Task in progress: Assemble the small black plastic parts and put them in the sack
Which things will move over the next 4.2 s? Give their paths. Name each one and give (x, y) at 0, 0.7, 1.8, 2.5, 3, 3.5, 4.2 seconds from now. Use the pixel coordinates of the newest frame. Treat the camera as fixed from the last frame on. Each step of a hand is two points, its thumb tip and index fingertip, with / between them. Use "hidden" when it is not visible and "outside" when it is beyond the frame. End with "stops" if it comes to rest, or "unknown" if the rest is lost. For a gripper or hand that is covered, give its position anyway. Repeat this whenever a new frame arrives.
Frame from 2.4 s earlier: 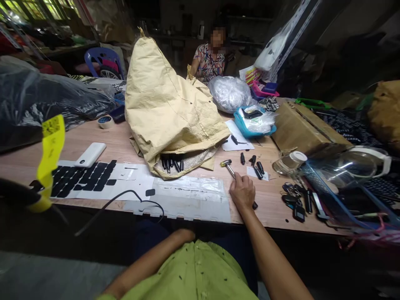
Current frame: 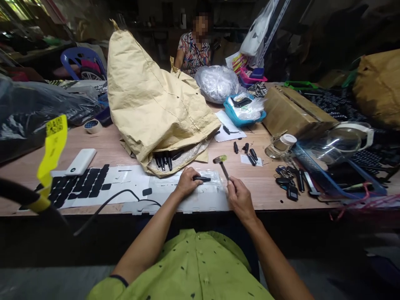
small yellow-faced mallet: (229, 178) (219, 192) (232, 168) stops
small black plastic part: (202, 178) (201, 178) (221, 218) hidden hidden hidden hidden
small black plastic part: hidden hidden hidden hidden hidden (175, 156) (198, 179)
left hand: (200, 181)/(201, 178) (202, 181)/(202, 179) (215, 218)/(218, 215) unknown
right hand: (229, 181)/(223, 176) (219, 196)/(213, 184) (230, 168)/(228, 164) stops

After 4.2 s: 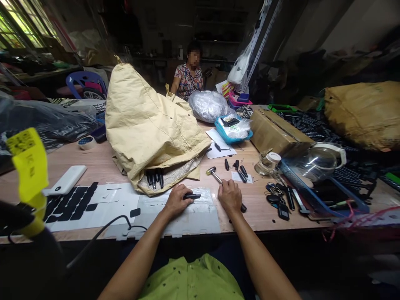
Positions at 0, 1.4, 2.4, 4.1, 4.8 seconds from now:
small yellow-faced mallet: (225, 187) (226, 186) (203, 213) (233, 186) (233, 187)
right hand: (222, 185)/(221, 182) (223, 186)/(222, 183) (204, 216)/(197, 204) (230, 185)/(228, 179) (229, 186)/(228, 180)

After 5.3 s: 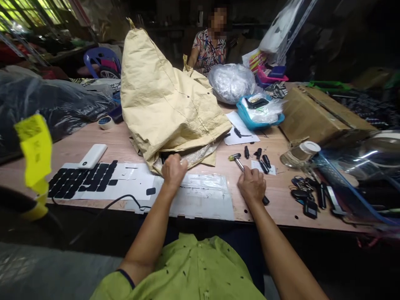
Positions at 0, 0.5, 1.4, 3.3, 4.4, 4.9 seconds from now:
small yellow-faced mallet: (247, 175) (245, 176) (222, 198) (245, 178) (242, 176) (235, 181)
small black plastic part: hidden (194, 173) (202, 182) hidden hidden hidden
left hand: (185, 161)/(184, 162) (190, 175)/(191, 172) (204, 184)/(205, 181) (209, 241)/(207, 235) (196, 184)/(197, 182) (202, 183)/(202, 179)
right hand: (243, 174)/(242, 169) (242, 174)/(241, 169) (220, 202)/(213, 188) (240, 173)/(239, 169) (238, 173)/(237, 169) (233, 182)/(229, 175)

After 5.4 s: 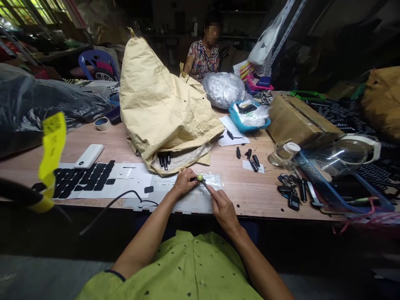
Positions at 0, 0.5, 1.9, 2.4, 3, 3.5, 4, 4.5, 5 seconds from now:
small yellow-faced mallet: (213, 195) (226, 184) (231, 172) (230, 173) (230, 177) (232, 177) (233, 180) (232, 175) (236, 170)
small black plastic part: (230, 135) (230, 135) (230, 135) (230, 135) (228, 137) (231, 140) (238, 159) (200, 175) (197, 181)
left hand: (199, 181)/(200, 179) (199, 181)/(200, 179) (200, 217)/(202, 212) (235, 182)/(236, 181) (230, 141)/(228, 136) (231, 144)/(230, 138) (239, 162)/(234, 162) (200, 177)/(198, 177) (196, 185)/(196, 179)
right hand: (213, 195)/(206, 184) (225, 182)/(219, 173) (227, 169)/(226, 167) (226, 170)/(226, 168) (227, 174)/(225, 171) (228, 173)/(227, 171) (228, 174)/(227, 171) (229, 171)/(228, 170) (233, 170)/(230, 167)

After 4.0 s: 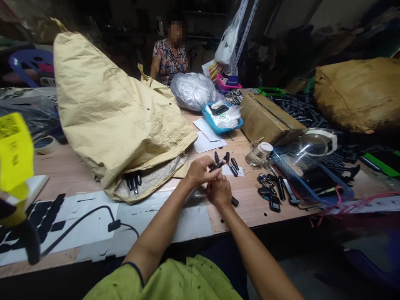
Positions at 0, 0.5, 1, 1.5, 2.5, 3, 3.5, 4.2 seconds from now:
small yellow-faced mallet: (216, 187) (215, 181) (217, 176) (200, 211) (210, 190) (217, 182) stops
small black plastic part: (216, 167) (179, 191) (178, 197) (180, 197) (180, 197) (192, 225) hidden hidden
left hand: (219, 169)/(214, 169) (181, 192)/(178, 192) (178, 200)/(177, 194) (181, 199)/(180, 194) (182, 199)/(180, 196) (189, 226)/(194, 221) (186, 260)/(191, 246) (177, 190)/(177, 187)
right hand: (211, 181)/(210, 177) (211, 178)/(210, 176) (215, 176)/(212, 173) (200, 211)/(192, 200) (210, 191)/(205, 183) (213, 179)/(211, 173) stops

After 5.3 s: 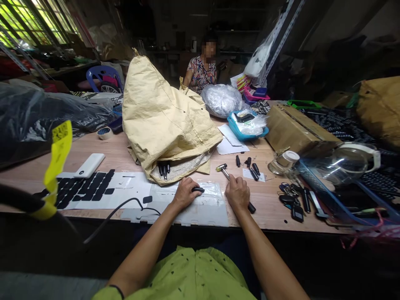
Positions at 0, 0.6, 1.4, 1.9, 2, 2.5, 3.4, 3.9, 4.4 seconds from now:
small yellow-faced mallet: (234, 185) (234, 186) (234, 185) (233, 186) (235, 181) (211, 204) (236, 179) stops
small black plastic part: (197, 189) (197, 190) (197, 190) (197, 191) (198, 189) (197, 189) (198, 188) (217, 251) hidden
left hand: (200, 193)/(200, 189) (197, 193)/(197, 190) (196, 193)/(198, 190) (197, 193)/(199, 189) (198, 193)/(199, 189) (199, 192)/(200, 190) (197, 189)/(199, 188) (213, 246)/(221, 245) unknown
right hand: (231, 182)/(228, 176) (230, 182)/(229, 176) (230, 181)/(229, 176) (232, 182)/(229, 176) (233, 184)/(230, 177) (213, 206)/(205, 195) (232, 175)/(230, 170) stops

